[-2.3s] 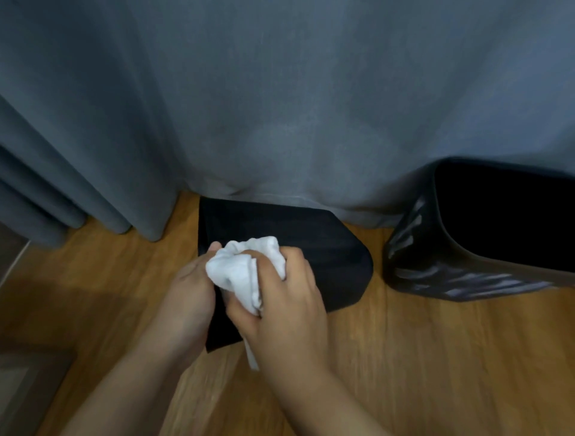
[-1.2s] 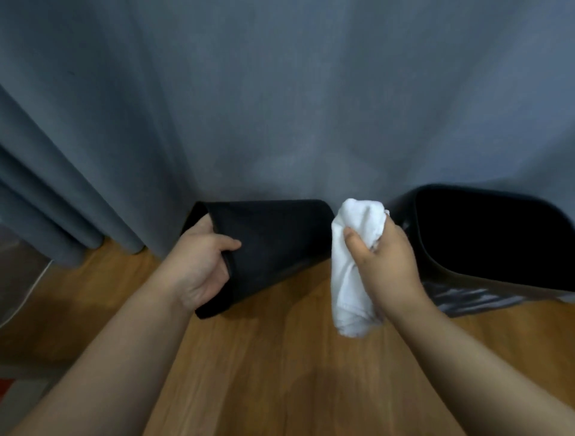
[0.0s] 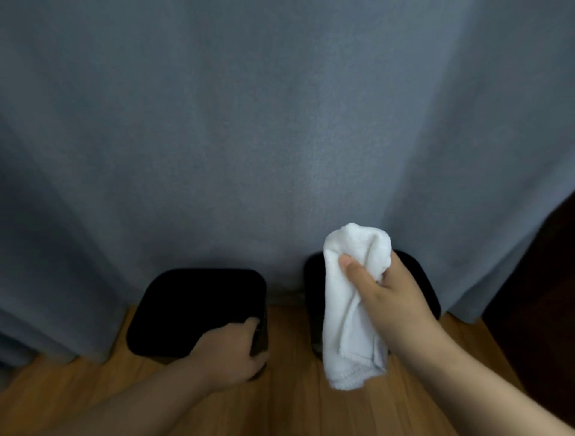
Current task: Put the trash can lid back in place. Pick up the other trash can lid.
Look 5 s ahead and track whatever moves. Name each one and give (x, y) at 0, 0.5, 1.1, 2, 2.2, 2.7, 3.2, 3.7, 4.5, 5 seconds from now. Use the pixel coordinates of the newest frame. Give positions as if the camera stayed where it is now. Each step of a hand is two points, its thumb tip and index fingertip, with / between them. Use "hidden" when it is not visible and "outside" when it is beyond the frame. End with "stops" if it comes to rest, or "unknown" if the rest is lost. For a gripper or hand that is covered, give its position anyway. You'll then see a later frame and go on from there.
white towel: (352, 306) (347, 300) (359, 284) (304, 311) (302, 317) (323, 336) (292, 296) (248, 280) (316, 330) (324, 345)
black plastic trash can: (198, 315) (205, 295) (201, 296) stops
left hand: (269, 345)/(263, 313) (262, 320)/(256, 301) (332, 283)/(330, 255) (253, 280)/(271, 260) (208, 288)/(220, 275) (273, 252)/(299, 247) (288, 235)/(270, 226) (235, 218)/(203, 211) (327, 267)/(322, 244) (320, 252)/(337, 250)
right hand: (344, 255)/(342, 251) (363, 239)/(341, 235) (421, 188)/(395, 184) (355, 290)/(326, 273) (418, 260)/(392, 252) (357, 214)/(346, 234) (370, 216)/(336, 209) (324, 269)/(307, 240) (319, 247)/(283, 243) (322, 249)/(306, 260)

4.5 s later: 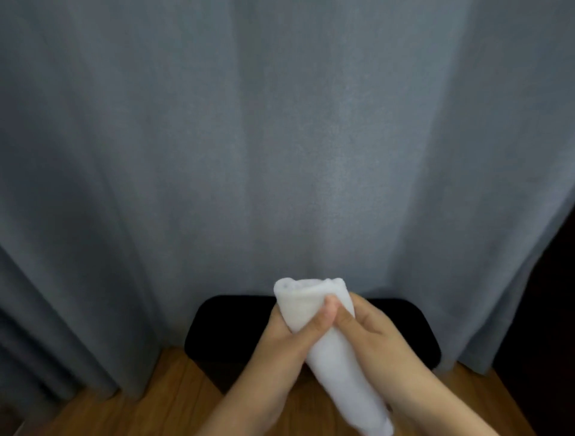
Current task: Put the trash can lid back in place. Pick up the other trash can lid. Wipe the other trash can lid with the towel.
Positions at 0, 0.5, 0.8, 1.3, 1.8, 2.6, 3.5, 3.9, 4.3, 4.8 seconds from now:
white towel: (331, 351) (336, 361) (363, 357) (511, 375) (513, 414) (446, 386) (438, 389) (443, 394) (416, 386) (442, 390)
black trash can with white smears: (404, 331) (404, 331) (404, 331) (369, 338) (351, 335) (388, 384) (395, 401) (392, 399) stops
left hand: (337, 309)/(333, 294) (332, 300)/(344, 299) (356, 265)/(362, 291) (452, 344)/(430, 359) (412, 338)/(408, 352) (369, 378)/(375, 352) (364, 372)/(374, 364) (359, 372)/(374, 365) (357, 368)/(371, 361) (351, 368)/(361, 359)
right hand: (331, 297)/(309, 293) (333, 298)/(323, 305) (349, 296)/(343, 289) (536, 311)/(517, 326) (536, 355)/(514, 364) (441, 372)/(449, 346) (430, 387)/(431, 362) (438, 386)/(442, 368) (411, 390)/(410, 370) (435, 381)/(435, 372)

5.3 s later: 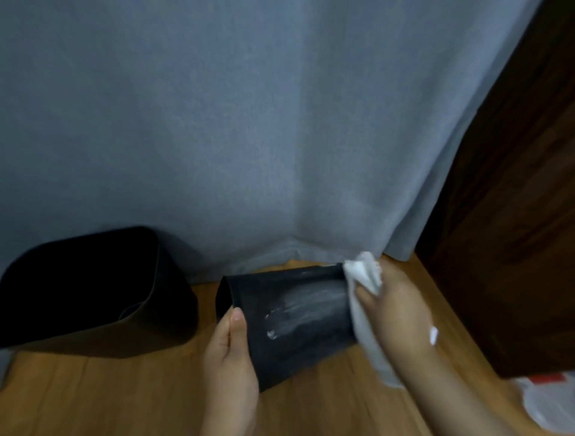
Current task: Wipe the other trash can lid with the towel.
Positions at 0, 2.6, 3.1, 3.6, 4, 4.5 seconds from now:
white towel: (361, 297) (336, 313) (345, 288) (313, 279) (312, 266) (371, 274)
black trash can with white smears: (292, 322) (294, 309) (294, 309) (288, 314) (288, 313) (300, 310)
left hand: (236, 305)/(259, 293) (238, 286)/(268, 286) (244, 286)/(274, 283) (248, 290)/(278, 288) (250, 288)/(274, 285) (254, 286)/(278, 278)
right hand: (355, 279)/(352, 279) (328, 318)/(330, 296) (345, 286)/(346, 272) (304, 278)/(303, 263) (307, 253)/(312, 258) (367, 266)/(369, 261)

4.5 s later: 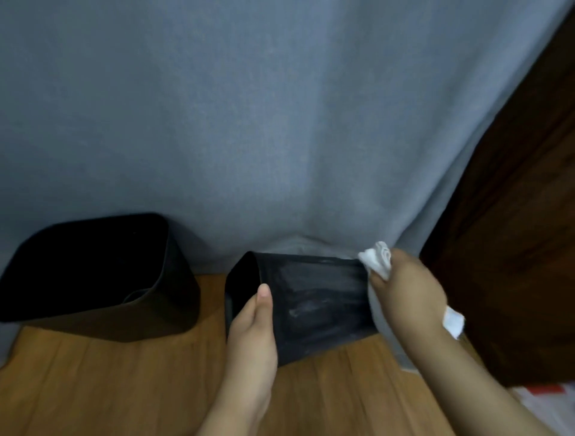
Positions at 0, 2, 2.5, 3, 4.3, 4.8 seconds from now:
white towel: (378, 274) (350, 315) (299, 334) (301, 319) (372, 294) (376, 303)
black trash can with white smears: (307, 304) (297, 304) (308, 289) (310, 288) (302, 308) (308, 305)
left hand: (264, 277)/(286, 272) (246, 276)/(273, 275) (258, 277)/(281, 284) (260, 280)/(282, 284) (248, 280)/(274, 284) (262, 287)/(285, 284)
right hand: (374, 266)/(377, 262) (434, 313)/(378, 273) (296, 342)/(285, 314) (295, 328)/(288, 303) (365, 296)/(365, 288) unknown

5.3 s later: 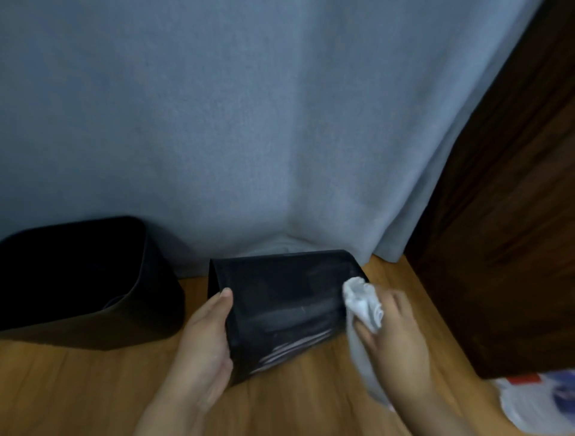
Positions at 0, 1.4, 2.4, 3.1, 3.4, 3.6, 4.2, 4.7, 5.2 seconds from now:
white towel: (361, 310) (291, 284) (253, 270) (343, 285) (258, 299) (274, 302) (385, 292) (406, 320) (307, 332)
black trash can with white smears: (283, 310) (284, 317) (323, 289) (285, 313) (319, 299) (329, 298) (305, 316) (299, 322) (285, 349)
left hand: (229, 288)/(252, 283) (244, 294)/(265, 292) (243, 296)/(259, 281) (240, 295)/(252, 290) (244, 307)/(264, 289) (247, 307)/(262, 298) (272, 304)/(274, 304) (285, 328)/(286, 300) (267, 291)/(288, 300)
right hand: (349, 316)/(361, 301) (270, 303)/(299, 302) (242, 289)/(251, 248) (342, 264)/(348, 236) (249, 323)/(251, 279) (272, 333)/(271, 285) (385, 293)/(399, 266) (407, 276)/(414, 250) (303, 299)/(301, 269)

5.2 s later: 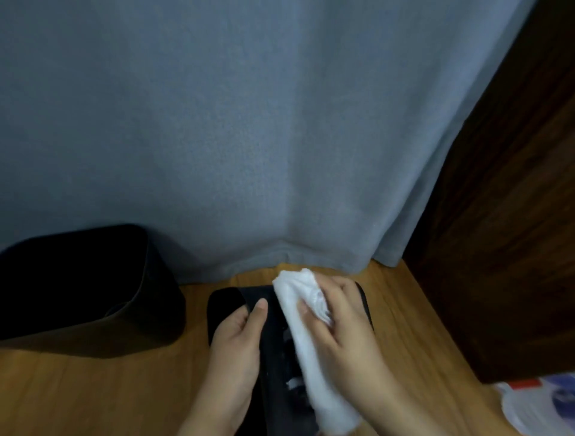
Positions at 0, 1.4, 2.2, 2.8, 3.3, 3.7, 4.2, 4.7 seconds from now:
white towel: (307, 337) (268, 310) (329, 338) (325, 346) (276, 334) (277, 329) (269, 351) (283, 337)
black trash can with white smears: (286, 355) (277, 369) (282, 362) (279, 362) (272, 361) (272, 358) (295, 309) (270, 346)
left hand: (267, 297)/(288, 306) (253, 298)/(278, 302) (236, 299)/(268, 306) (231, 295)/(266, 311) (229, 289)/(263, 299) (230, 288)/(264, 301) (229, 275)/(257, 297) (227, 273)/(250, 278)
right hand: (303, 305)/(301, 275) (275, 331)/(275, 295) (327, 296)/(333, 277) (317, 309)/(317, 275) (275, 338)/(265, 294) (277, 340)/(271, 296) (266, 369)/(256, 317) (277, 349)/(273, 302)

